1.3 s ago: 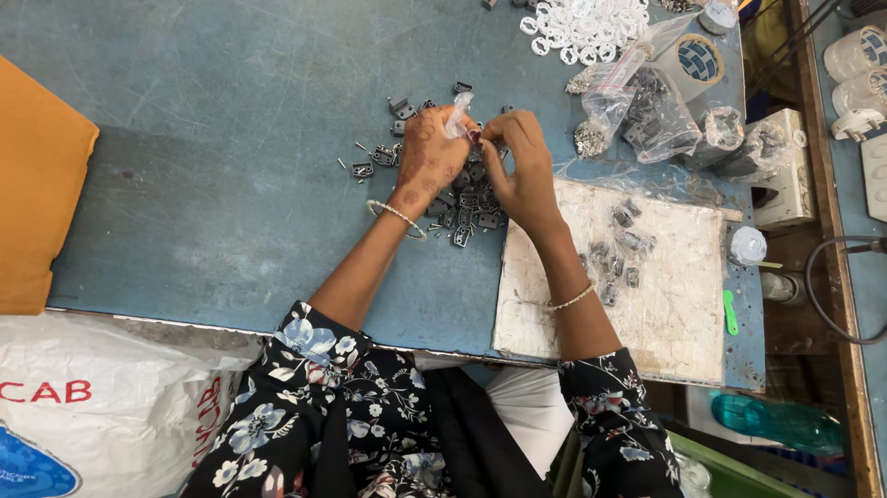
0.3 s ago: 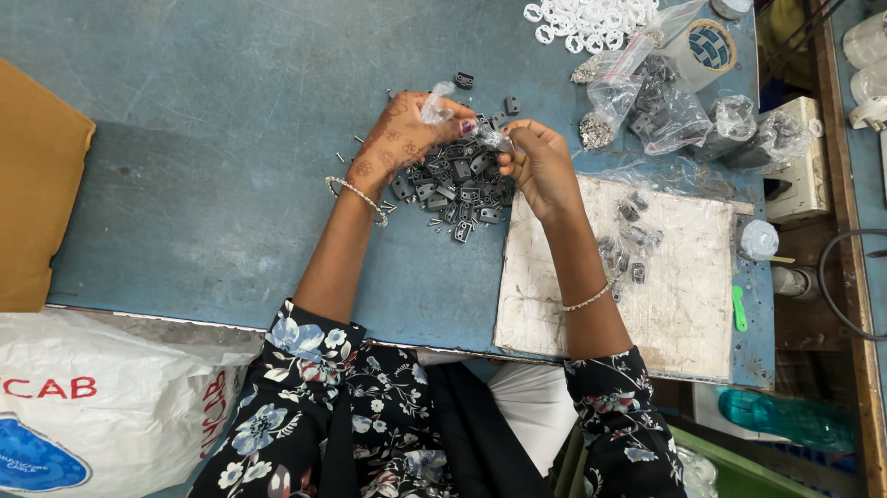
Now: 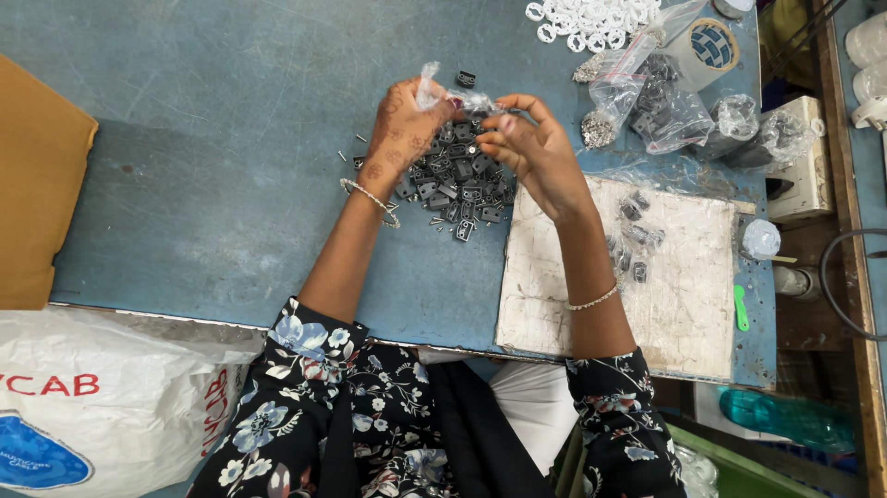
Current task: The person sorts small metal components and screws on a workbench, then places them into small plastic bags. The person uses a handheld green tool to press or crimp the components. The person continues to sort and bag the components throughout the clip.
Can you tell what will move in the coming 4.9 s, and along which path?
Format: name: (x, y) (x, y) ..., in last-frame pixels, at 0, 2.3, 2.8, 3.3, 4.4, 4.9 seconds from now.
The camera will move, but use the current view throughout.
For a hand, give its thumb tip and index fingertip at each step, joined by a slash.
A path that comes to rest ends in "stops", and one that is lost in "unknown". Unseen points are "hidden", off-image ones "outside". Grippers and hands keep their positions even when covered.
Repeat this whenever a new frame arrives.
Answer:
bunch of empty clear wrappers: (428, 87) hidden hidden hidden (483, 33) (479, 48)
small clear packet with grey part: (474, 102) hidden hidden (525, 63) (511, 70) (511, 83)
right hand: (507, 124)/(499, 116) (457, 315)/(448, 308) (430, 416)/(420, 414) (415, 309)/(418, 302) (426, 302)/(430, 290) (435, 379)/(422, 380)

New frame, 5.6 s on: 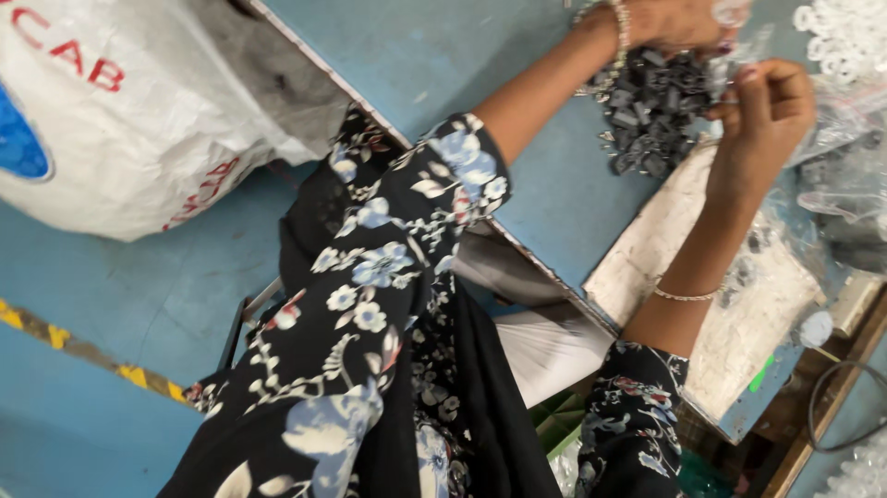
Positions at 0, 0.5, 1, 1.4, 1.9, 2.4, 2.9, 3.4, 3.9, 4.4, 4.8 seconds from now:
bunch of empty clear wrappers: (730, 11) (716, 27) (698, 48) (739, 45) (751, 68) (727, 89) (732, 61) (731, 70) (729, 87) (714, 80) (689, 5)
small clear packet with grey part: (740, 58) (707, 79) hidden hidden hidden hidden hidden hidden hidden hidden hidden
small clear packet with grey part: hidden hidden (720, 273) (687, 209) (730, 192) (745, 128) (743, 113) (715, 126) (708, 140) (696, 135) (710, 88)
left hand: (738, 33)/(707, 39) (711, 54)/(696, 63) (714, 61)/(711, 70) (768, 64)/(707, 89) (751, 100)/(764, 105) (734, 141)/(731, 112) (731, 109)/(721, 98) (735, 108)/(743, 95) (732, 112)/(739, 96) (717, 91)/(709, 84) (690, 27)/(678, 24)
right hand: (749, 67)/(749, 74) (739, 69)/(749, 62) (713, 271)/(727, 245) (729, 191)/(726, 185) (701, 189)/(711, 164) (784, 120)/(759, 137) (768, 122)/(776, 111) (747, 121)/(754, 118) (747, 125)/(757, 121) (727, 129)/(739, 111) (754, 115)/(756, 112)

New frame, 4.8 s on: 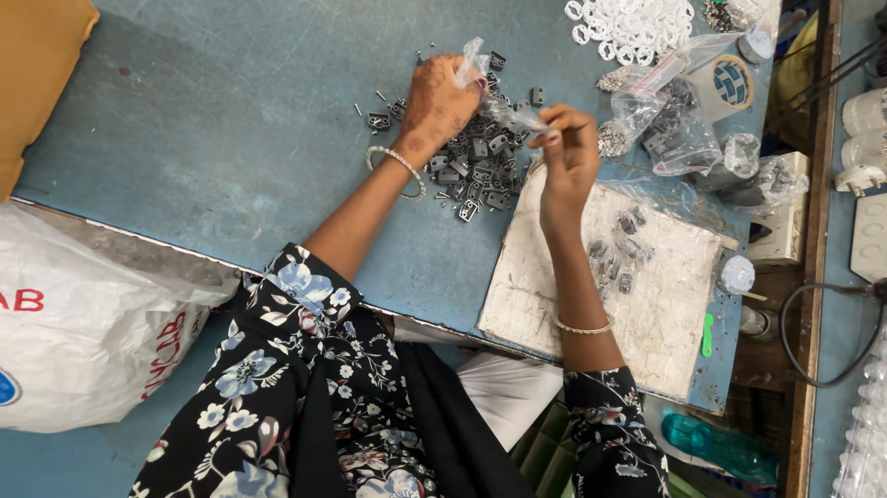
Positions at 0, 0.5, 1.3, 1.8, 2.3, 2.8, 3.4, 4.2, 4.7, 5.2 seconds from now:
bunch of empty clear wrappers: (471, 64) (481, 78) (514, 108) (518, 107) (511, 97) (512, 103) (496, 82) (469, 70) (483, 86) (488, 81)
small clear packet with grey part: hidden hidden (631, 226) (559, 124) (541, 119) (533, 142) (520, 132) (500, 125) (534, 115) (535, 106)
left hand: (481, 78)/(473, 79) (500, 95)/(501, 105) (539, 111)/(529, 132) (545, 138)/(533, 134) (531, 124)/(522, 115) (532, 125)/(527, 121) (500, 96)/(488, 90) (475, 86)/(472, 92) (498, 117)/(504, 105) (510, 109)/(507, 102)
right hand: (547, 129)/(548, 126) (519, 139)/(526, 131) (631, 211)/(651, 217) (572, 126)/(575, 138) (553, 126)/(554, 117) (541, 130)/(546, 126) (544, 117)/(547, 120) (520, 128)/(521, 128) (542, 121)/(539, 129) (541, 117)/(540, 132)

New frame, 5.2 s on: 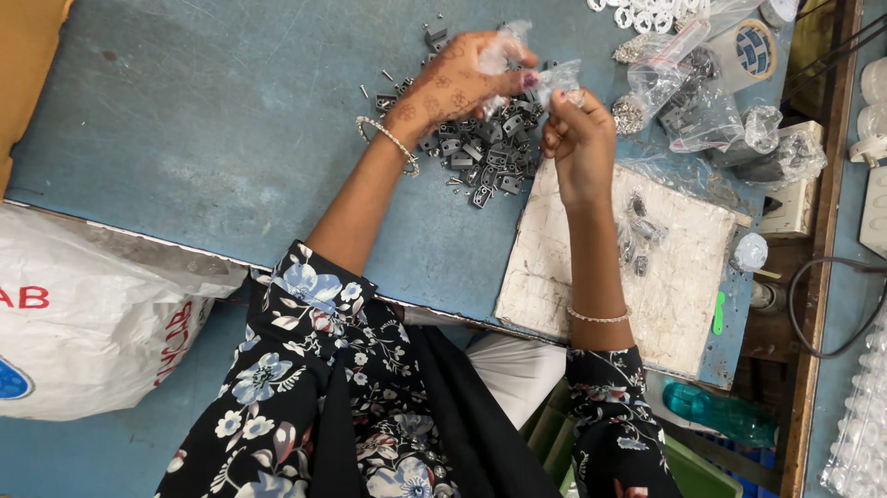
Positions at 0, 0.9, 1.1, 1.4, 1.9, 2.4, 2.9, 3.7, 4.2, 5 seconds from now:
white Polycab sack: (100, 313) (100, 313) outside outside outside outside (19, 309) outside outside outside
bunch of empty clear wrappers: (504, 53) (102, 279) hidden hidden hidden hidden hidden hidden hidden hidden
left hand: (528, 85)/(523, 76) (130, 271)/(151, 261) (202, 224)/(199, 225) (175, 253)/(168, 255) outside outside (20, 285)/outside (94, 301)/(82, 273) (144, 268)/(71, 227) outside
right hand: (560, 94)/(559, 111) (469, 209)/(454, 214) (248, 342)/(235, 290) (211, 331)/(182, 333) (173, 383)/(151, 362) (202, 228)/(176, 190) (168, 222)/(182, 212) (215, 237)/(216, 225) (248, 273)/(232, 247) (256, 269)/(245, 253)

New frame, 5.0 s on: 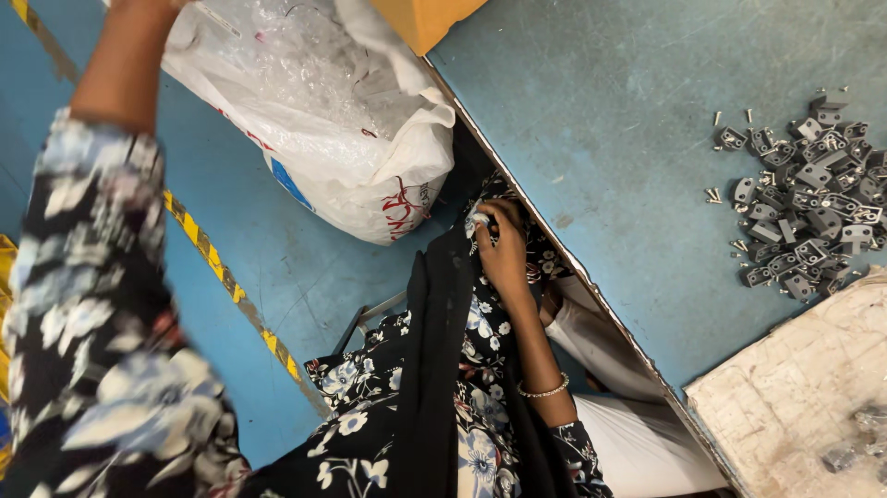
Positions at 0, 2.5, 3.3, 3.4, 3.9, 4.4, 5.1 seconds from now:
small clear packet with grey part: (478, 221) outside outside outside outside outside outside
right hand: (480, 225)/(481, 207) outside outside outside outside outside outside

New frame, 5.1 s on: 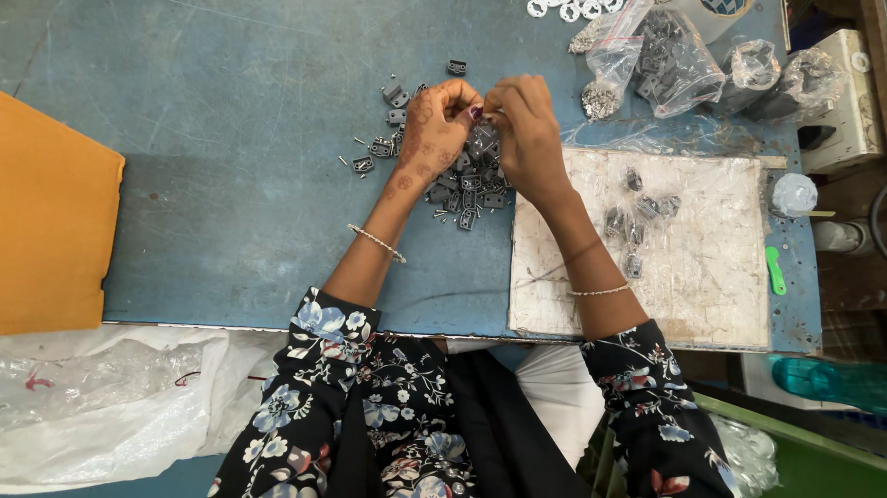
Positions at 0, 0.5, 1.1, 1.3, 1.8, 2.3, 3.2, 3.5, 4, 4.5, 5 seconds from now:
small clear packet with grey part: (482, 133) (486, 128) (472, 121) (453, 108) (445, 123) (474, 108) (473, 105) (485, 107) (469, 113) (459, 93) (458, 93)
small clear packet with grey part: (633, 180) (633, 180) (633, 180) (633, 180) (633, 180) (633, 180) (633, 180) (633, 180) (640, 165) (498, 89) (508, 83)
left hand: (478, 108)/(479, 112) (483, 101)/(484, 98) (465, 92)/(470, 97) (429, 83)/(428, 86) (432, 88)/(431, 110) (454, 104)/(452, 95) (463, 87)/(459, 85) (489, 85)/(500, 63) (468, 63)/(473, 106) (496, 86)/(500, 85) (490, 89)/(490, 87)
right hand: (499, 115)/(493, 107) (494, 104)/(497, 101) (489, 113)/(489, 111) (488, 108)/(492, 107) (462, 129)/(466, 120) (501, 100)/(500, 106) (488, 112)/(491, 114) (480, 118)/(482, 89) (621, 172)/(643, 154) (503, 100)/(515, 85) (535, 74)/(536, 85)

